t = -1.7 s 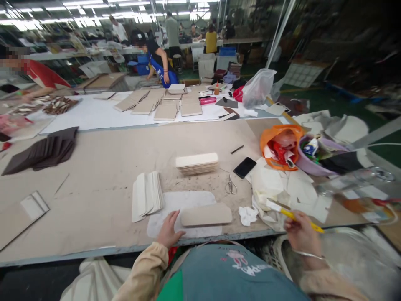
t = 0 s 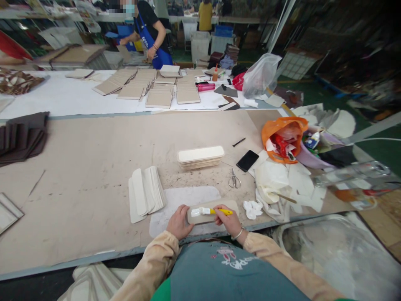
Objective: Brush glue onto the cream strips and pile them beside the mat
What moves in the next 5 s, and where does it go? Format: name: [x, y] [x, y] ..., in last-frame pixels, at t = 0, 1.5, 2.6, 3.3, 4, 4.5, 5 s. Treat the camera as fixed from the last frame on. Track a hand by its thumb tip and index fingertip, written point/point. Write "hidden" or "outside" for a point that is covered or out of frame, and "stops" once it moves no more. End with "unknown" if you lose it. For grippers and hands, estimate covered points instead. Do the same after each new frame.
yellow-handled glue brush: [211, 212] [208, 218] [252, 215] [259, 213] [254, 217] [230, 213] [206, 213]
left hand: [191, 224]/[190, 209] [193, 223]/[191, 209] [192, 222]/[191, 208] [190, 219]/[186, 213] [186, 218]/[186, 219] stops
right hand: [216, 209]/[214, 211] [210, 217]/[207, 218] [253, 213]/[250, 213] [262, 212]/[258, 210] [255, 215]/[252, 214] [230, 213]/[226, 213] [208, 212]/[205, 214]

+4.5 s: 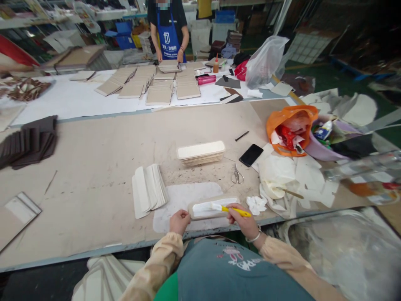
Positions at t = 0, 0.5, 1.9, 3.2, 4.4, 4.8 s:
yellow-handled glue brush: [230, 210] [207, 209] [263, 205] [260, 199] [249, 198] [244, 196]
cream rounded strip: [142, 190] [142, 190] [140, 189] [130, 195] [217, 208] [215, 208]
left hand: [188, 215]/[188, 217] [188, 215]/[189, 218] [140, 205]/[136, 206] [119, 209]/[116, 209] [196, 211]/[189, 205] [193, 208]/[188, 204]
right hand: [230, 210]/[227, 209] [208, 209]/[206, 210] [267, 205]/[265, 207] [273, 201]/[267, 199] [243, 206]/[247, 204] [239, 204]/[241, 202]

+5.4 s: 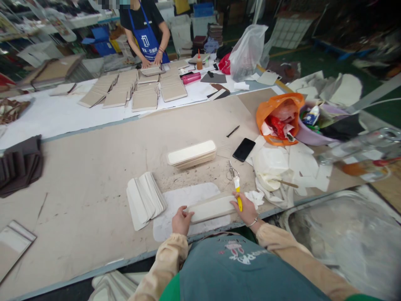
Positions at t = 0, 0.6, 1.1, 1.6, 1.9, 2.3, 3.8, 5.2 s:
yellow-handled glue brush: [238, 193] [241, 192] [242, 193] [242, 193] [243, 192] [240, 187] [271, 142] [270, 147]
beige rounded backing strip: [212, 207] [212, 207] [212, 207] [212, 207] [212, 207] [216, 206] [250, 189] [255, 209]
cream rounded strip: [212, 209] [213, 208] [213, 208] [213, 208] [213, 208] [216, 207] [269, 203] [270, 222]
left hand: [190, 212]/[187, 208] [191, 211]/[189, 208] [192, 211]/[189, 208] [192, 210]/[189, 207] [195, 210]/[192, 201] [218, 205]/[217, 200] [249, 208]/[246, 194] [243, 212]/[241, 199]
right hand: [234, 201]/[235, 199] [237, 202]/[238, 198] [236, 202]/[238, 198] [237, 201]/[240, 198] [235, 202]/[241, 198] [233, 199]/[239, 194] [255, 147]/[267, 144] [254, 156]/[266, 149]

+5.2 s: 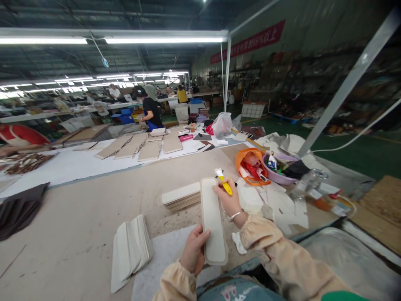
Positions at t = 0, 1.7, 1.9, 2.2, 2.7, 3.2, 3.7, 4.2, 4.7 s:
yellow-handled glue brush: [224, 182] hidden [190, 231] [204, 243] [193, 254] [189, 255] [210, 245] [231, 240] [194, 257]
beige rounded backing strip: [213, 222] outside outside outside hidden hidden hidden hidden hidden
cream rounded strip: [213, 222] outside outside outside hidden hidden hidden hidden hidden
left hand: [211, 230]/[213, 224] outside outside outside [180, 279]/[176, 247] [181, 273]/[174, 244] stops

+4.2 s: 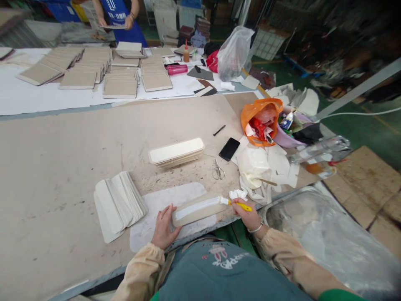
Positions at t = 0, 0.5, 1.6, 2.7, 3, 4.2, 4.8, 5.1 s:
yellow-handled glue brush: [235, 203] [195, 220] [234, 208] [241, 210] [244, 205] [234, 201] [237, 203] [241, 204]
left hand: [178, 225]/[172, 205] [178, 227]/[173, 205] [177, 225]/[174, 206] [178, 229]/[175, 209] [138, 221]/[130, 212] [111, 216]/[107, 220] [108, 218]/[106, 222] [107, 221]/[104, 223]
right hand: [233, 204]/[231, 205] [196, 223]/[193, 224] [233, 210]/[231, 211] [242, 212]/[239, 212] [243, 207]/[242, 205] [232, 203]/[232, 200] [235, 207]/[234, 203] [240, 206]/[239, 202]

